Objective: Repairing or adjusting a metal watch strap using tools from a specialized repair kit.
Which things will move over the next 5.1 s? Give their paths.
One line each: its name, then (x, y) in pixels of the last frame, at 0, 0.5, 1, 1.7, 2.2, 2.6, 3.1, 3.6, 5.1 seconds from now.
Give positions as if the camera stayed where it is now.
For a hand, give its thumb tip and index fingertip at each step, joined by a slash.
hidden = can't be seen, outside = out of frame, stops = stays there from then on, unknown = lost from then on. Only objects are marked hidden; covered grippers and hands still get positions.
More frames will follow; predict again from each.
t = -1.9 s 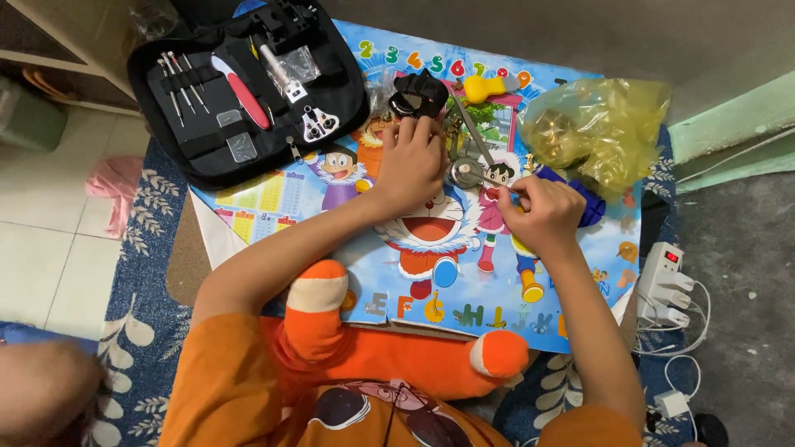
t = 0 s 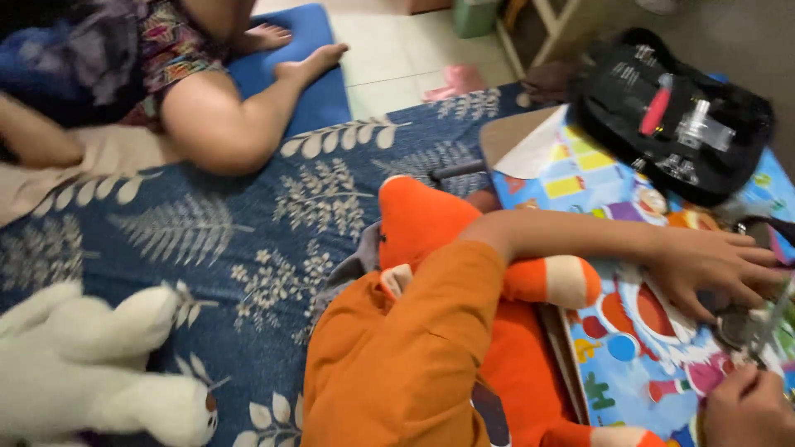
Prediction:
thin metal watch tool: (753, 354) (771, 373) (789, 391) outside (783, 404) (780, 412) (782, 419) (772, 414) (777, 400)
left hand: (704, 325)/(743, 311) (749, 359)/(758, 347) (747, 353)/(780, 344) (742, 352)/outside (732, 350)/(786, 347) (740, 358)/(783, 346) (740, 358)/(782, 344) (729, 355)/(770, 341) (729, 353)/(777, 343)

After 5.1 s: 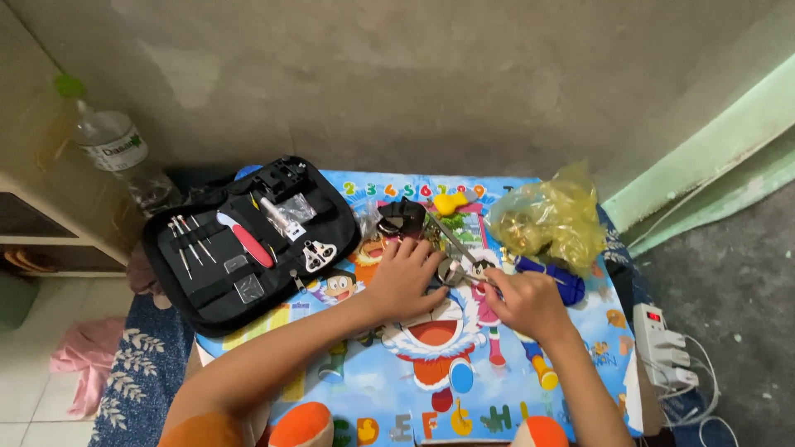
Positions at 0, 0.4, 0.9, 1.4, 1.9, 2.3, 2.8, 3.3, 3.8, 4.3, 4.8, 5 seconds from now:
right hand: (486, 282)/(491, 277) (486, 281)/(496, 291) (492, 279)/(514, 297) (491, 278)/(512, 295) (485, 279)/(507, 295) (488, 277)/(507, 290) (487, 276)/(508, 289) (487, 278)/(507, 289) (487, 279)/(509, 294) (488, 280)/(510, 294) (487, 284)/(513, 300) (488, 284)/(513, 301)

